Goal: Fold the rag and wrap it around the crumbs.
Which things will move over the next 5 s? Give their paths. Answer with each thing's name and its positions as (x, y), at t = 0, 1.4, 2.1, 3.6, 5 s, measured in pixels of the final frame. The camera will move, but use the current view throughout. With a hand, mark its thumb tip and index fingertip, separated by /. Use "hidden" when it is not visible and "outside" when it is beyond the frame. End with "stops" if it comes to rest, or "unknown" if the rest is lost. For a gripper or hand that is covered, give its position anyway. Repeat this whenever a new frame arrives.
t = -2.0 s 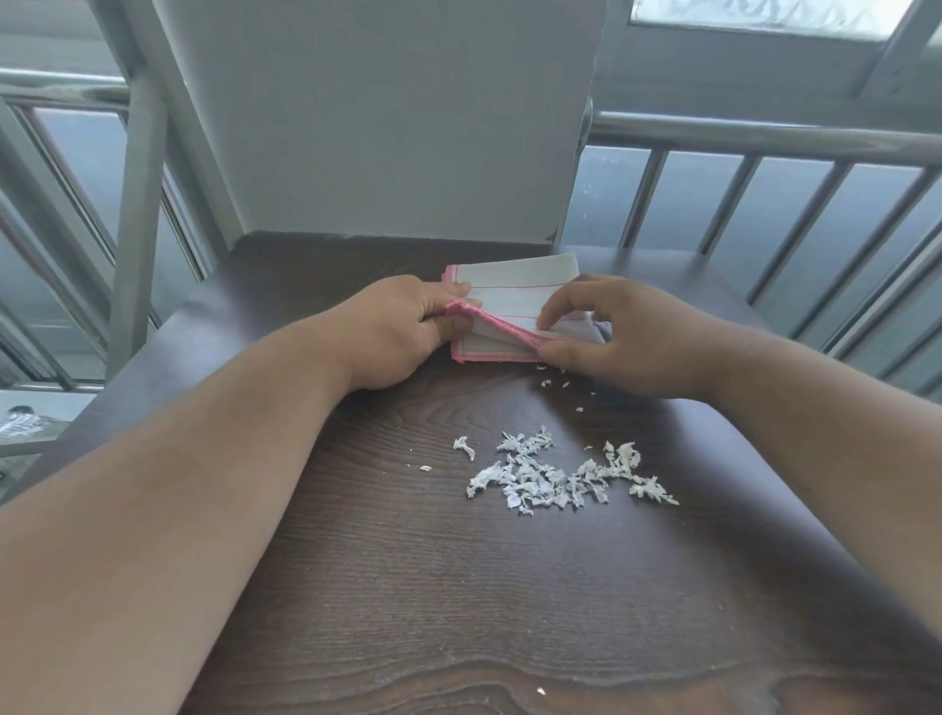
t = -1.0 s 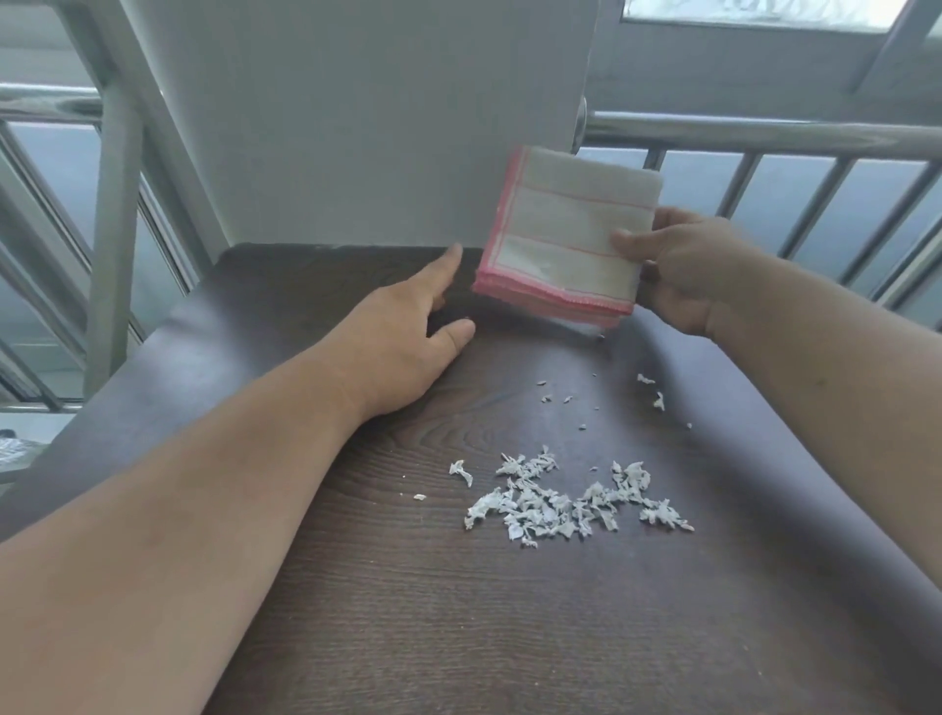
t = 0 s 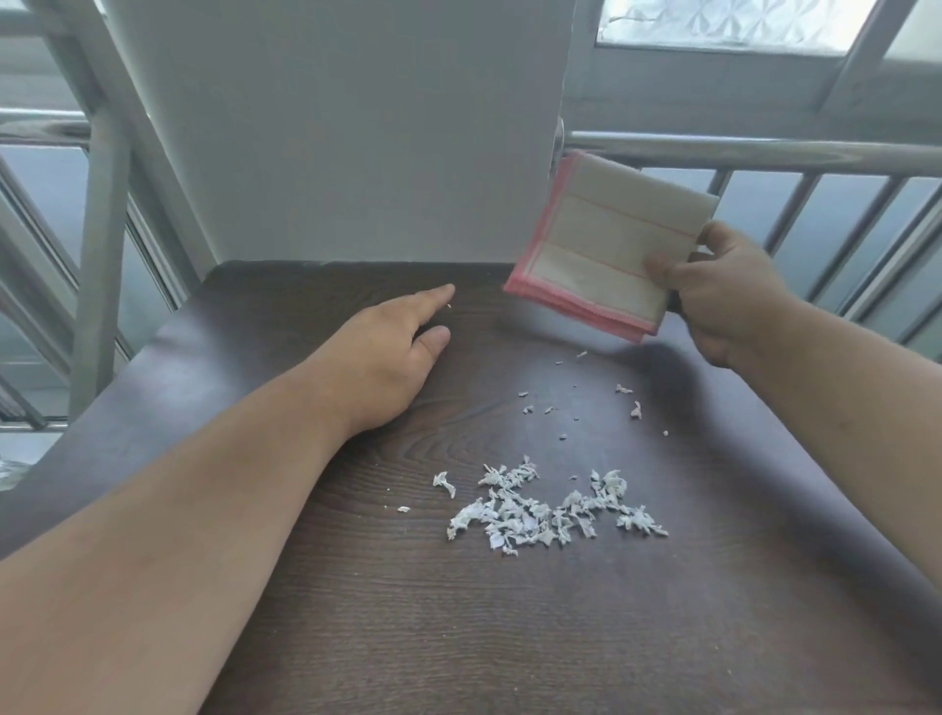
white rag with pink edges: (611, 245) (512, 262) (544, 225) (70, 577) (562, 491)
pile of white crumbs: (548, 512) (548, 512) (548, 512) (548, 512) (692, 513)
left hand: (442, 328)/(447, 280) (404, 272)/(387, 239) (401, 264)/(410, 252) outside/(46, 513) (575, 449)/(525, 441)
right hand: (645, 268)/(656, 236) (554, 272)/(541, 239) (593, 241)/(573, 208) outside/(15, 604) (482, 645)/(507, 490)

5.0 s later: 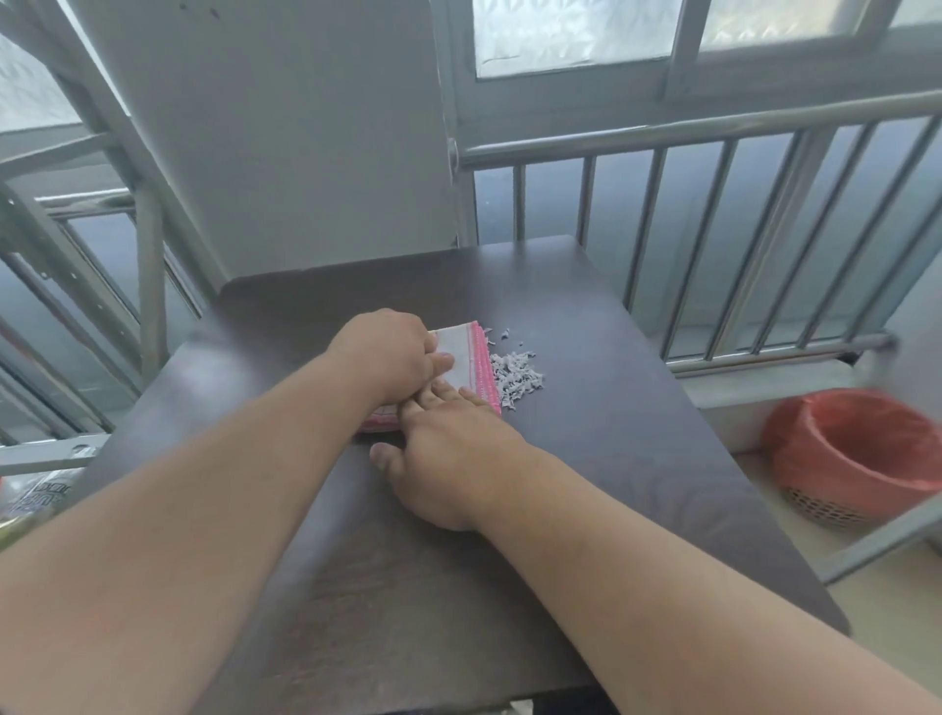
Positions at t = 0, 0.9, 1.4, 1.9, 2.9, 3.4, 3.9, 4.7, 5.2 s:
white rag with pink edges: (439, 376) (243, 469) (296, 506) (440, 462) (232, 501) (273, 411) (387, 347) (499, 367) (432, 361)
pile of white crumbs: (515, 377) (528, 374) (528, 374) (528, 374) (528, 374) (528, 374) (528, 374) (564, 415) (564, 417)
left hand: (448, 352)/(428, 358) (259, 442)/(263, 425) (306, 467)/(265, 496) (448, 430)/(407, 431) (227, 467)/(217, 490) (269, 394)/(261, 399) (393, 333)/(367, 352) (508, 357)/(521, 348) (434, 352)/(450, 341)
right hand: (378, 442)/(402, 376) (106, 623)/(203, 485) (204, 630)/(261, 529) (427, 525)/(431, 513) (199, 591)/(194, 523) (200, 501)/(240, 422) (333, 396)/(369, 346) (396, 409)/(440, 382) unknown

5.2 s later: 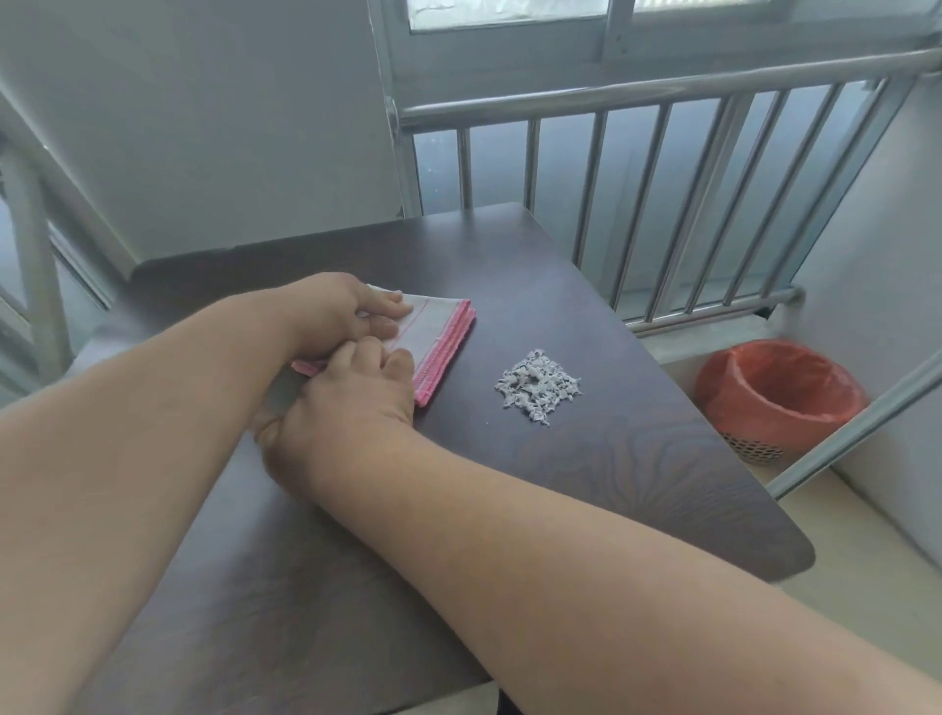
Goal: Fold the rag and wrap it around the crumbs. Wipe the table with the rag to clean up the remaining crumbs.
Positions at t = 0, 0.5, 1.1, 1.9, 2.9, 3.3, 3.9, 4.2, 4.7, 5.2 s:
white rag with pink edges: (395, 339) (398, 392) (471, 398) (587, 359) (534, 365) (367, 430) (234, 602) (103, 707) (27, 601) (150, 381)
pile of white crumbs: (537, 385) (537, 385) (559, 387) (659, 361) hidden hidden hidden hidden hidden hidden
left hand: (397, 329)/(411, 316) (386, 385)/(390, 351) (458, 393)/(452, 359) (580, 352)/(563, 325) (521, 360)/(515, 330) (360, 420)/(364, 380) (175, 642)/(170, 528) outside/(60, 598) outside (137, 379)/(107, 338)

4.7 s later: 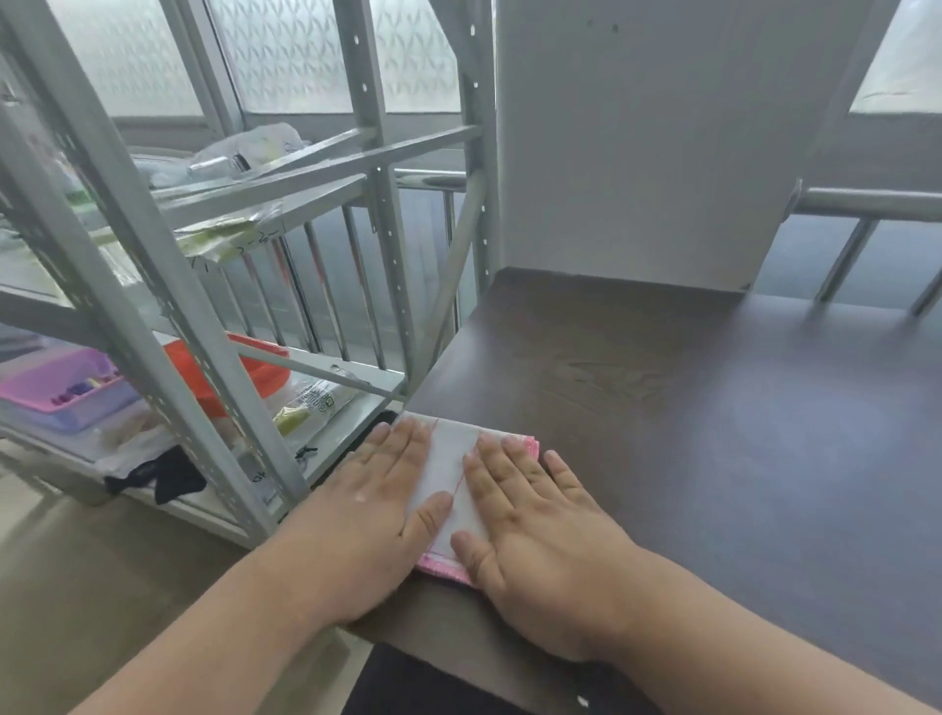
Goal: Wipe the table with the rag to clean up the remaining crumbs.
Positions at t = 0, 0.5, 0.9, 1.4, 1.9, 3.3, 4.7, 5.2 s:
white rag with pink edges: (453, 494) (513, 363) (538, 300) (602, 295) (833, 323) outside (486, 580) (391, 554)
left hand: (441, 490)/(422, 411) (508, 360)/(492, 320) (537, 297)/(520, 272) (604, 290)/(580, 268) (829, 323)/(801, 292) outside (446, 566)/(463, 483) (367, 528)/(372, 465)
right hand: (458, 526)/(468, 442) (521, 378)/(526, 338) (546, 301)/(551, 282) (614, 296)/(612, 276) (862, 318)/(844, 302) outside (514, 602)/(524, 519) (407, 573)/(427, 495)

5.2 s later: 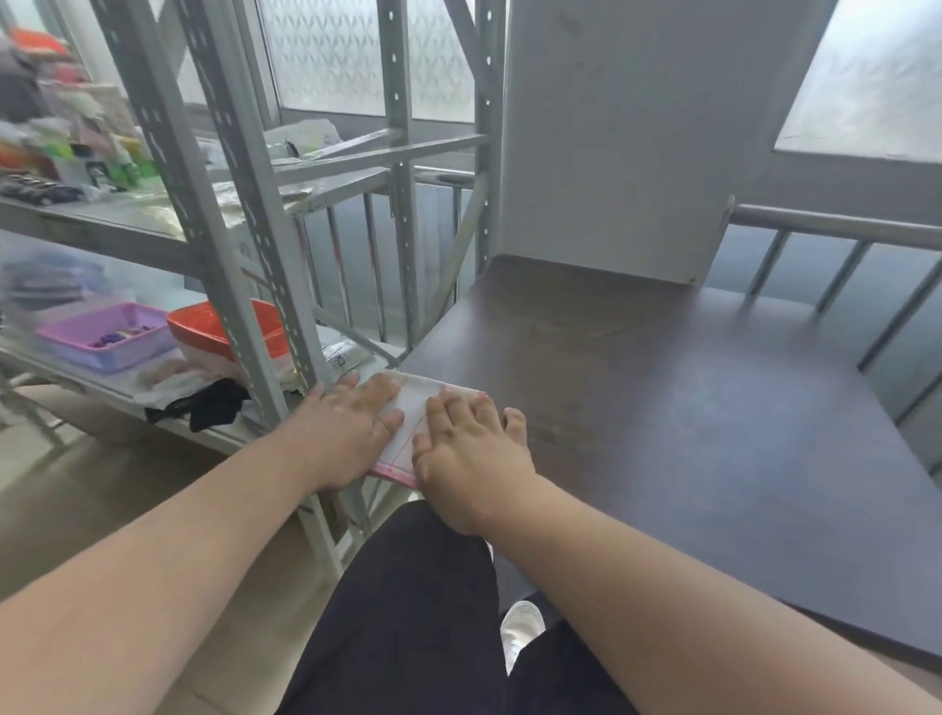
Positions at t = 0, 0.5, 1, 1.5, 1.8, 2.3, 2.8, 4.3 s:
white rag with pink edges: (412, 427) (490, 407) (523, 325) (546, 284) (567, 291) (651, 307) (759, 326) (744, 490)
left hand: (396, 407)/(398, 373) (486, 399)/(471, 358) (521, 317)/(507, 293) (545, 278)/(532, 261) (566, 284)/(550, 266) (652, 301)/(630, 282) (755, 320)/(727, 298) (755, 505)/(712, 432)
right hand: (426, 430)/(439, 392) (505, 410)/(511, 377) (536, 322)/(539, 304) (560, 280)/(560, 268) (583, 286)/(581, 275) (670, 307)/(663, 290) (774, 331)/(764, 311) (792, 509)/(773, 458)

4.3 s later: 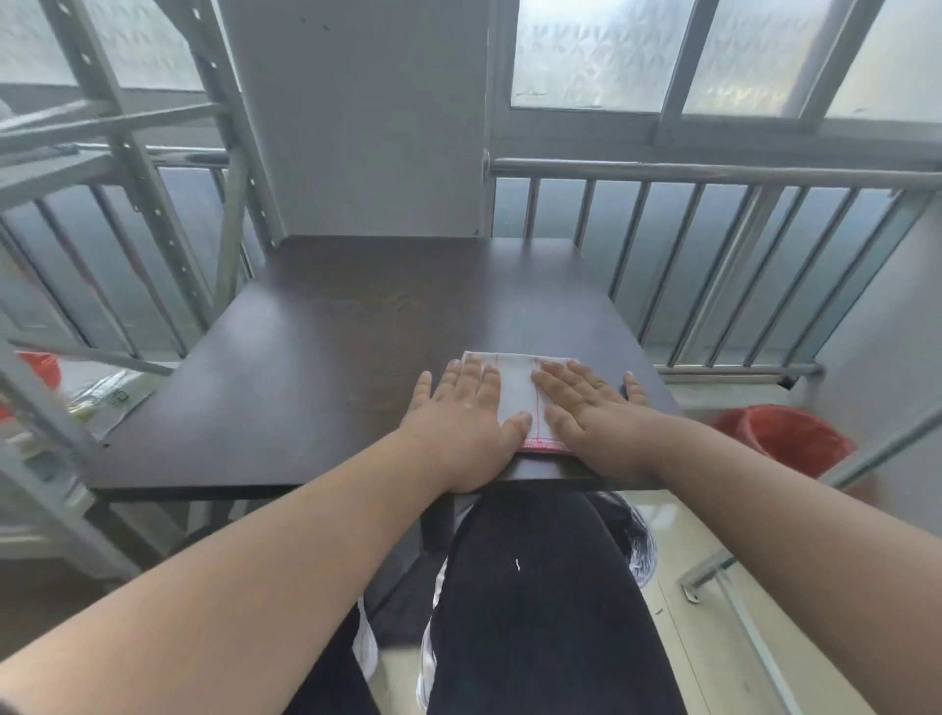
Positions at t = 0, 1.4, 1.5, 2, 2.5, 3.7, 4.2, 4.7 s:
white rag with pink edges: (520, 401) (317, 337) (331, 321) (362, 273) (404, 270) (523, 303) (518, 343) (495, 376)
left hand: (524, 410)/(490, 360) (308, 332)/(293, 301) (322, 317)/(307, 288) (355, 270)/(343, 251) (399, 265)/(384, 248) (518, 304)/(499, 277) (517, 346)/(493, 311) (494, 381)/(471, 337)
right hand: (552, 404)/(538, 368) (334, 334)/(333, 308) (347, 318)/(346, 295) (376, 270)/(373, 254) (420, 263)/(415, 250) (544, 302)/(537, 283) (544, 344)/(536, 319) (523, 379)/(516, 347)

